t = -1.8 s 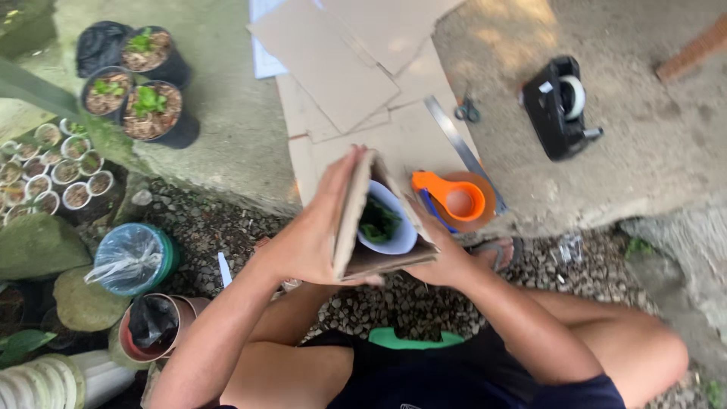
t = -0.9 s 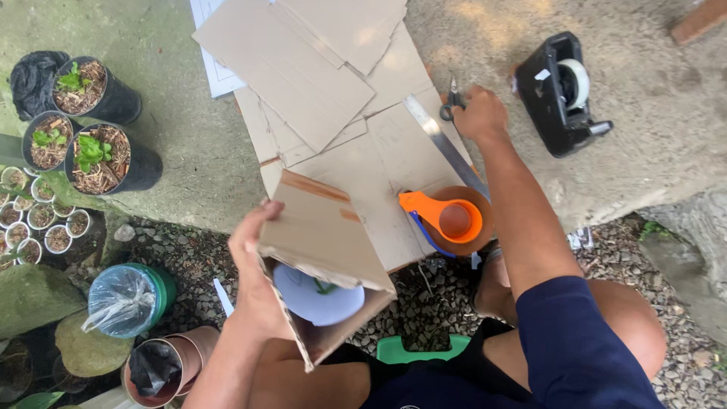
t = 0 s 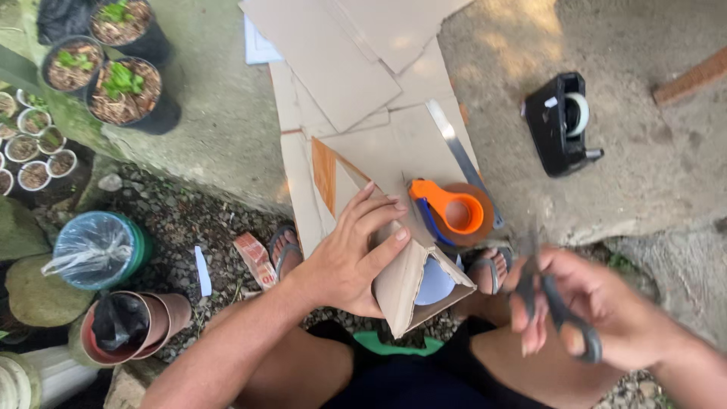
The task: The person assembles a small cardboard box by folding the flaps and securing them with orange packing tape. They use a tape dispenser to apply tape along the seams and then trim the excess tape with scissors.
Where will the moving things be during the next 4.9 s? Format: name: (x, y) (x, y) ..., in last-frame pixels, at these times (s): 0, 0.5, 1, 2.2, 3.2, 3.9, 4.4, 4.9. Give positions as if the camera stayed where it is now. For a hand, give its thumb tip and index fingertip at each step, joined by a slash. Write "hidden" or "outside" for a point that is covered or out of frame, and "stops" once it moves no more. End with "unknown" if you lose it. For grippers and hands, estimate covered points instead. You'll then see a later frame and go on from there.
triangular cardboard box with paper-wrapped plant: (392, 244) (378, 269) (379, 269) (380, 269) (362, 208) (385, 198) (366, 232) (370, 239)
small dark-handled scissors: (545, 295) (494, 384) (498, 392) (493, 387) hidden (491, 169) stops
left hand: (413, 305)/(411, 233) (409, 347)/(425, 305) (398, 352)/(431, 315) (403, 347)/(425, 300) (338, 256)/(360, 132) (340, 180)/(363, 125) (355, 270)/(326, 240) (366, 278)/(359, 271)
right hand: (552, 329)/(514, 279) outside/(478, 400) outside outside/(488, 401) (499, 146)/(502, 144) (409, 207)/(407, 177) (393, 261)/(420, 216) (418, 292)/(448, 265)

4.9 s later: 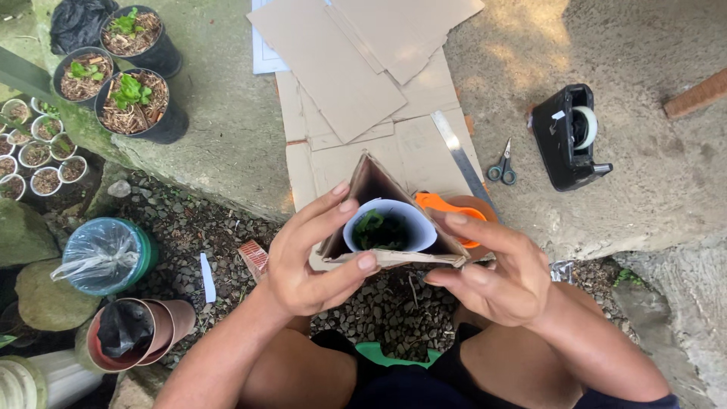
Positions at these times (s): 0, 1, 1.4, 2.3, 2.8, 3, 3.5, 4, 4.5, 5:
triangular cardboard box with paper-wrapped plant: (384, 223) (381, 221) (380, 223) (387, 218) (385, 217) (391, 213) stops
left hand: (380, 263)/(373, 253) (389, 279)/(381, 251) (387, 283)/(381, 252) (390, 264)/(388, 245) (396, 261)/(401, 255) (399, 262)/(409, 256) (404, 263)/(405, 245) (405, 262)/(407, 247) (399, 261)/(401, 249) (396, 260)/(398, 249)
right hand: (432, 278)/(462, 246) (442, 265)/(451, 251) (433, 262)/(446, 245) (430, 258)/(423, 238) (425, 264)/(429, 246) (430, 260)/(433, 246) (448, 260)/(452, 242) (452, 261)/(449, 244) (438, 265)/(440, 244) (447, 258)/(464, 211)

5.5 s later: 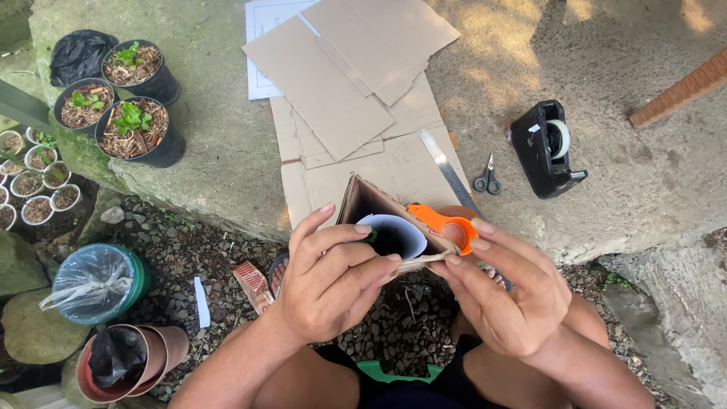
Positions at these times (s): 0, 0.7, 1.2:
right hand: (436, 266)/(455, 258) (436, 269)/(452, 257) (428, 275)/(428, 262)

